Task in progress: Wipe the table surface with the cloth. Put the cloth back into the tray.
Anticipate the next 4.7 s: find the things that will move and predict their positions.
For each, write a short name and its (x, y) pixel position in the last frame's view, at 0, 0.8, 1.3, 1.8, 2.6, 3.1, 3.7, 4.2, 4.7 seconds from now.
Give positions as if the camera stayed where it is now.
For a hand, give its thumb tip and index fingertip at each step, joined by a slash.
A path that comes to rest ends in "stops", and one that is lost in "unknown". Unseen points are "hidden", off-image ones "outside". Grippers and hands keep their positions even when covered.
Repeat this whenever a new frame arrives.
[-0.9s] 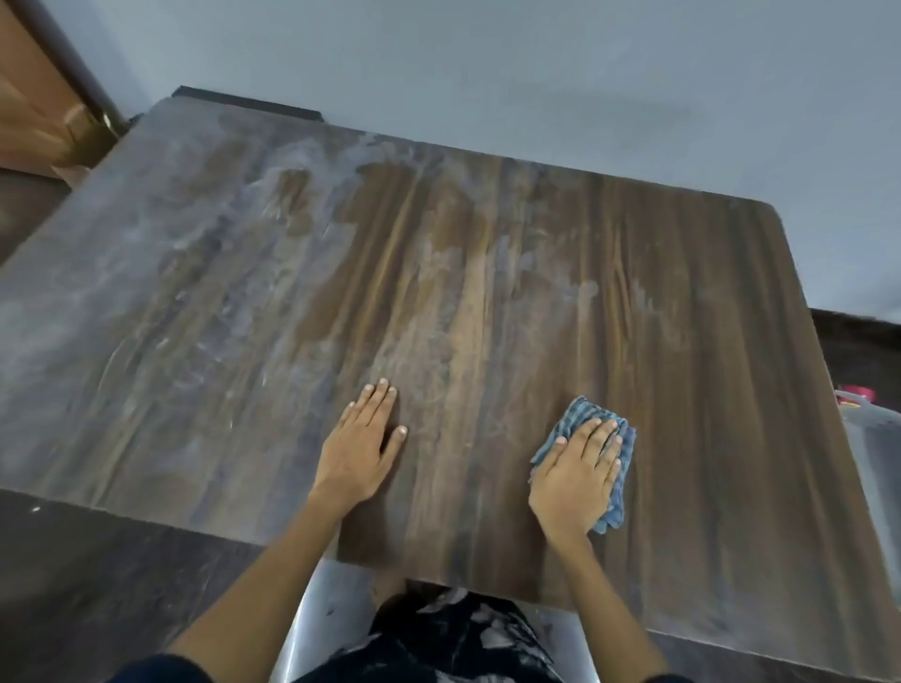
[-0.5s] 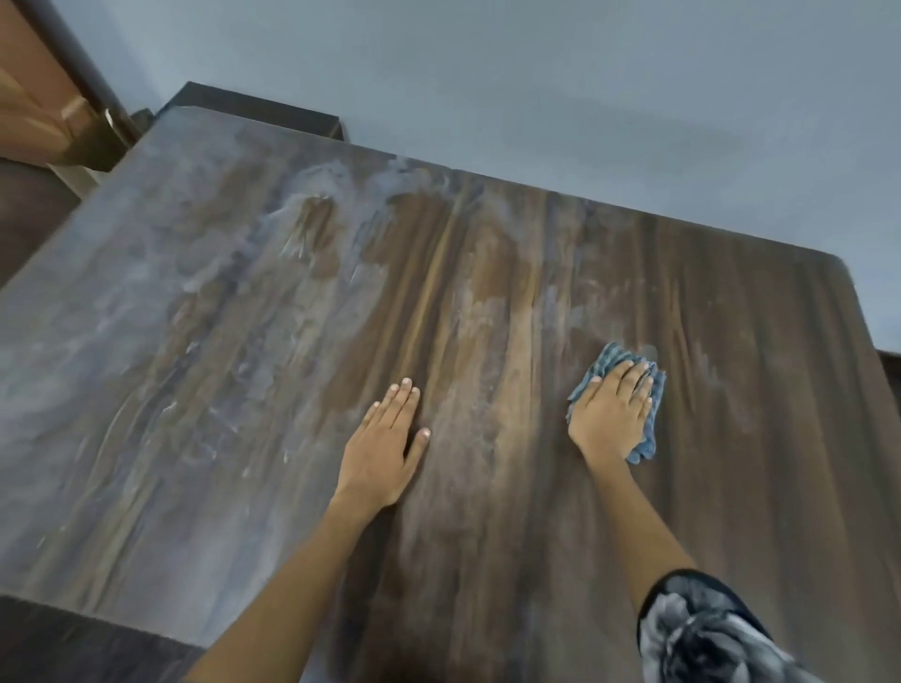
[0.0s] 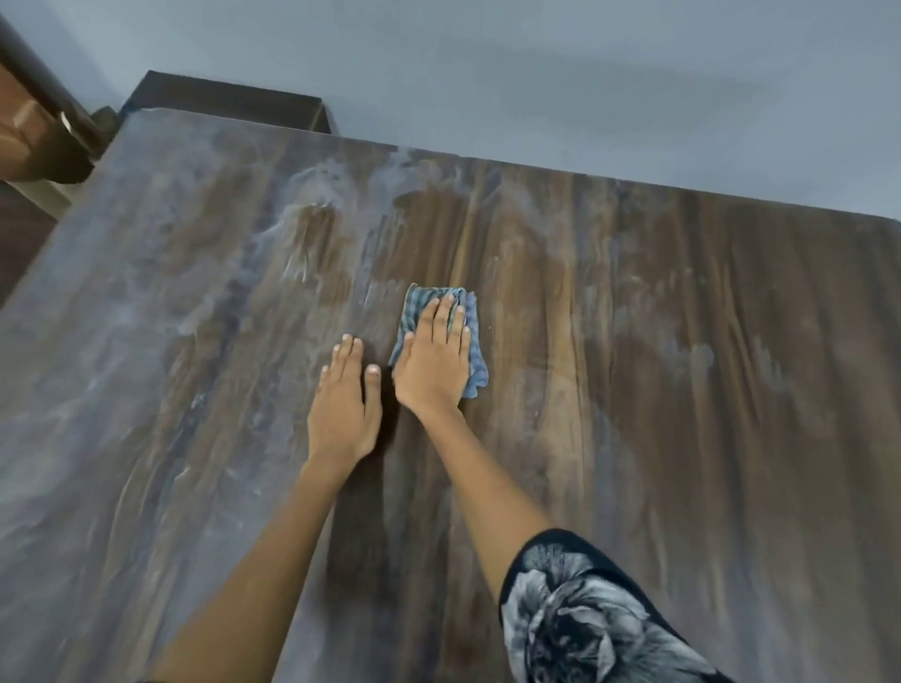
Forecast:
blue striped folded cloth: (442, 338) (425, 369) outside hidden hidden hidden outside outside outside
left hand: (370, 366)/(354, 338) (409, 339)/(413, 345) outside unknown
right hand: (415, 335)/(442, 299) (417, 353)/(441, 348) outside unknown

